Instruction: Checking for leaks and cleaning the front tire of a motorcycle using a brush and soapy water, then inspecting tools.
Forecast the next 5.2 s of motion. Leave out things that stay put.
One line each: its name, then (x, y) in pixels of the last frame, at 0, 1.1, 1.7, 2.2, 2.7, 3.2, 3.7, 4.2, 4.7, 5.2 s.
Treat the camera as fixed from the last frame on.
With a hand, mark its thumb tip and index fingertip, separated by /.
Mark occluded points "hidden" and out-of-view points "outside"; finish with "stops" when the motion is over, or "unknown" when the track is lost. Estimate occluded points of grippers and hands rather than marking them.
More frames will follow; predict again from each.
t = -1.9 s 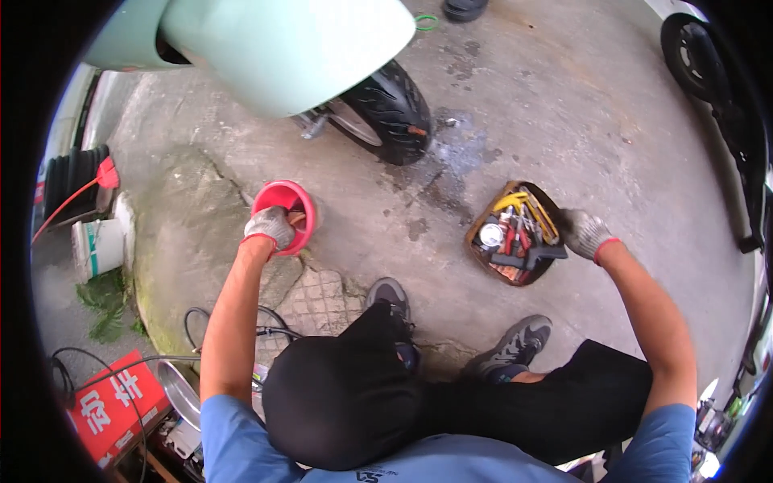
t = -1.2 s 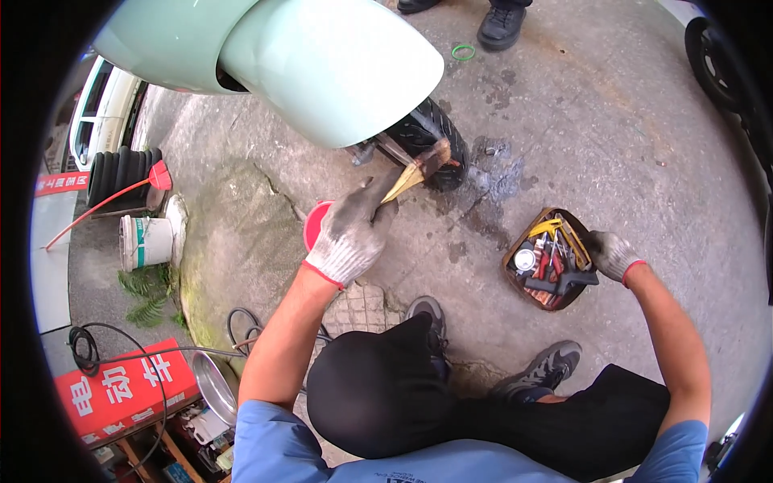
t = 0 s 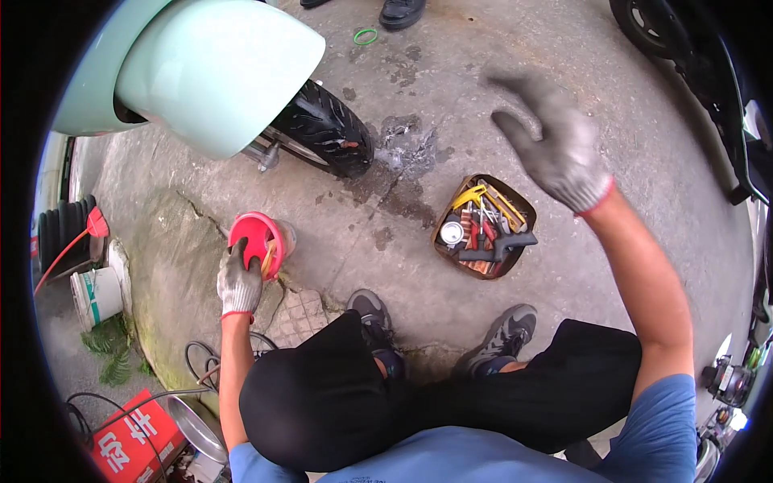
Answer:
flat metal blade: hidden hidden hidden hidden (442, 210) (421, 222) (424, 216) (419, 215) (418, 218) (388, 121)
left hand: (252, 259)/(243, 239) (322, 280)/(326, 265) (344, 285)/(348, 271) (346, 279)/(353, 265) (405, 225)/(410, 220) (422, 239)/(414, 240) (420, 235)/(416, 232) (416, 239)/(407, 235) (396, 217)/(388, 216) (344, 155)/(362, 146)
right hand: (508, 120)/(500, 88) (522, 222)/(523, 215) (507, 224)/(500, 213) (512, 219)/(515, 211) (449, 189)/(445, 181) (419, 216)/(421, 214) (422, 206)/(429, 205) (419, 211)/(426, 211) (443, 217)/(423, 207) (416, 125)/(401, 117)

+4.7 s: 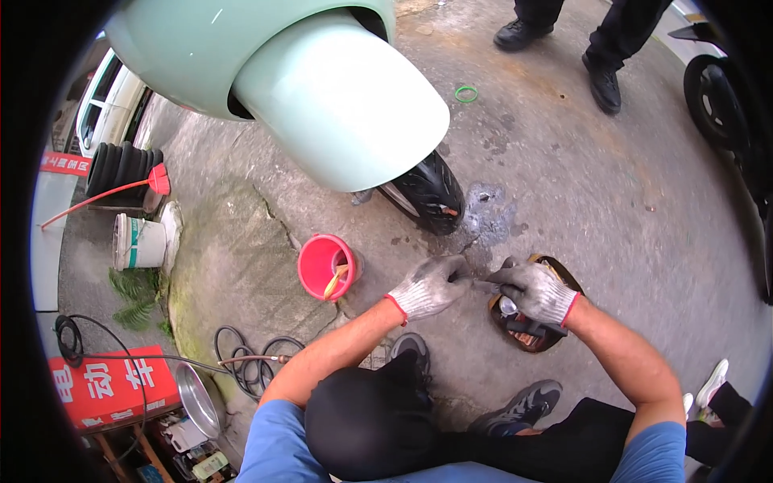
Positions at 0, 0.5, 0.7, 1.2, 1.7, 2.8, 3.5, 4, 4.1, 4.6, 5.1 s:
flat metal blade: (487, 286) (484, 195) (472, 198) (469, 204) (465, 205) (460, 211) (453, 219) (466, 217) (456, 222) (526, 214) (577, 312)
left hand: (468, 281)/(461, 277) (438, 215)/(456, 211) (447, 216)/(457, 213) (453, 219)/(463, 218) (452, 222)/(462, 219) (454, 223)/(465, 223) (454, 222)/(467, 220) (455, 224)/(465, 222) (456, 225)/(466, 223) (486, 278)/(494, 286) (532, 295)/(532, 291)
right hand: (508, 290)/(493, 277) (507, 205)/(496, 194) (501, 199)/(487, 191) (493, 197)/(486, 190) (495, 189)/(483, 186) (493, 202)/(481, 199) (492, 208)/(473, 205) (499, 207)/(485, 205) (499, 211)/(487, 211) (547, 231)/(537, 220) (592, 293)/(584, 291)

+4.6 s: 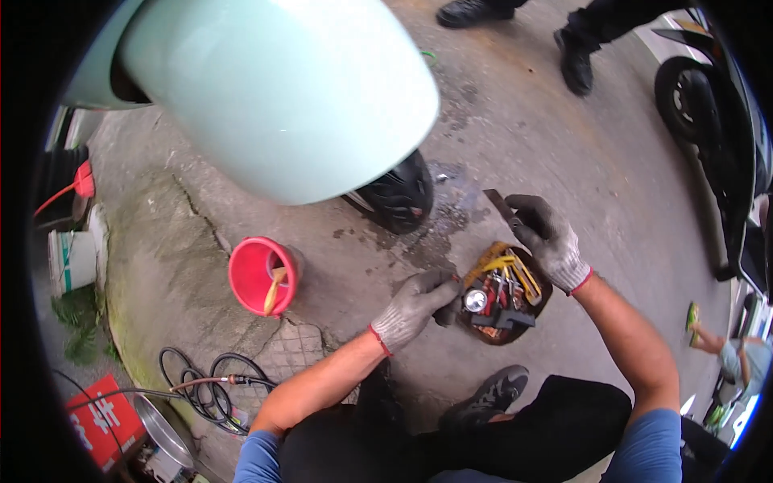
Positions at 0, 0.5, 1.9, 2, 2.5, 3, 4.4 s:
flat metal blade: (500, 206) (542, 299) hidden hidden hidden hidden hidden
black air hose with brown nozzle: (221, 380) (221, 380) (221, 380) (221, 380) (217, 381) (316, 384) (359, 190)
scooter front wheel with black tire: (394, 196) (394, 196) (394, 196) (394, 196) (369, 155) (393, 138) (393, 138)
left hand: (457, 283)/(463, 289) (498, 289)/(497, 284) (283, 380)/(274, 371) (246, 376)/(236, 373) (224, 372)/(215, 371) (328, 386)/(321, 381) (275, 141)/(292, 135)
right hand: (524, 226)/(513, 214) (557, 280)/(549, 279) (435, 184)/(450, 128) (397, 180)/(440, 117) (417, 152)/(448, 91) (444, 187)/(453, 157) (364, 201)/(365, 199)

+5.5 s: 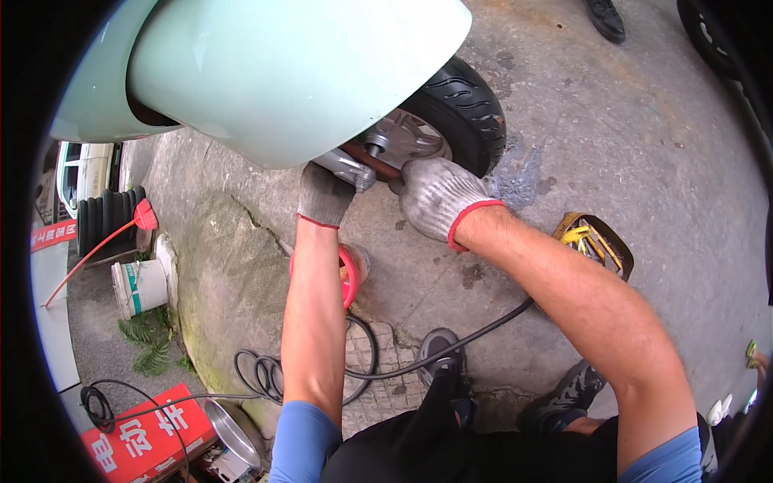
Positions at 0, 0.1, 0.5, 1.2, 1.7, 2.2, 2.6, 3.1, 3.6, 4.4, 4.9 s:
yellow-handled paintbrush: (344, 274) (344, 274) hidden hidden hidden hidden hidden hidden hidden (341, 275) (360, 245)
black air hose with brown nozzle: (400, 176) (401, 176) (399, 175) (398, 174) (399, 169) (400, 168) (400, 169) (399, 171) (400, 174) (611, 338) (614, 323)
left hand: (320, 145)/(333, 132) (321, 143)/(336, 129) (319, 142)/(335, 129) (320, 131)/(335, 122) (316, 128)/(334, 118) (316, 124)/(336, 114) (314, 125)/(335, 114) (313, 127)/(334, 116) (317, 129)/(336, 121) (339, 289)/(328, 271) (358, 300)/(354, 268)
right hand: (409, 190)/(411, 190) (409, 190)/(412, 190) (409, 189)/(413, 189) (409, 188)/(414, 189) (404, 178)/(421, 183) (405, 178)/(421, 183) (406, 179)/(422, 184) (404, 179)/(421, 184) (403, 186)/(411, 188) (652, 285)/(649, 291) (647, 283)/(641, 291)

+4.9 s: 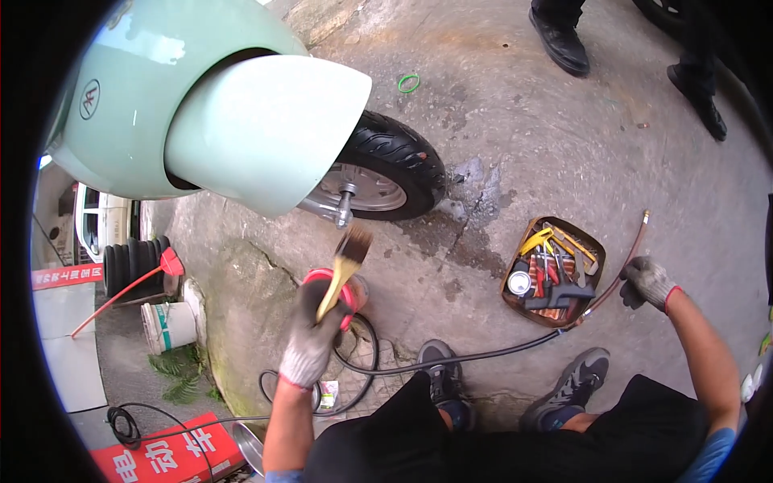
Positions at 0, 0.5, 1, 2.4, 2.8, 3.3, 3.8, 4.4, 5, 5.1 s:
yellow-handled paintbrush: (343, 268) (412, 239) (405, 317) hidden (343, 295) stops
black air hose with brown nozzle: (587, 313) (589, 314) (575, 324) (580, 312) stops
scooter front wheel with black tire: (377, 173) (377, 173) (377, 173) (349, 241) (368, 239) (352, 244) (364, 243) (368, 237) (353, 229) (353, 229)
left hand: (338, 306)/(335, 284) (420, 283)/(416, 249) (390, 340)/(387, 329) (349, 240)/(360, 225) (351, 243)/(365, 226) (316, 220)/(337, 203) (352, 247)/(358, 226) (340, 284)/(338, 284) (348, 294)/(351, 288) (351, 295)/(356, 286)
right hand: (628, 270)/(624, 279) (620, 273)/(615, 280) (605, 256)/(603, 262) (405, 243)/(396, 233) (406, 210)/(375, 217) (407, 234)/(371, 242) (405, 215)/(375, 217) (426, 230)/(401, 247) (444, 254)/(427, 262) (445, 252)/(428, 262)

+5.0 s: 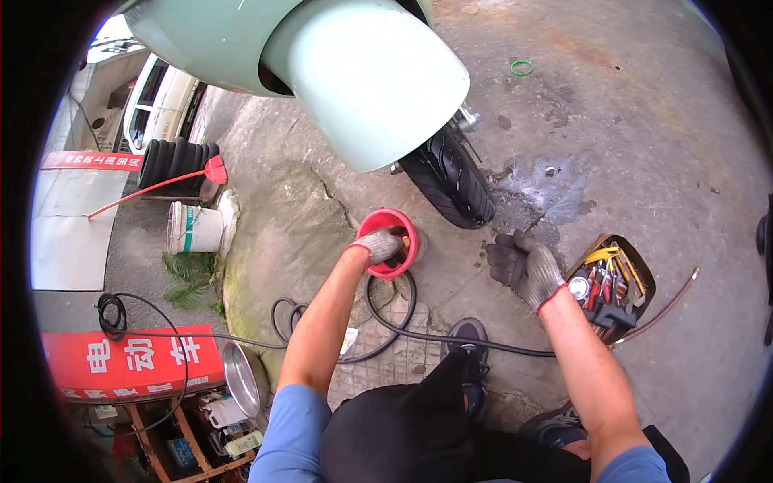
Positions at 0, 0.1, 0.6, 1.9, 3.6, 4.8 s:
yellow-handled paintbrush: (403, 243) (405, 243) (367, 254) (500, 239) (426, 276) hidden
left hand: (404, 246)/(407, 241) (409, 247)/(414, 241) (351, 273)/(362, 265) (510, 265)/(518, 258) (438, 292)/(448, 283) (417, 193)/(434, 182)
right hand: (518, 236)/(498, 239) (520, 235)/(500, 239) (516, 235)/(498, 240) (519, 275)/(515, 289) (466, 321)/(473, 321) (494, 183)/(464, 183)

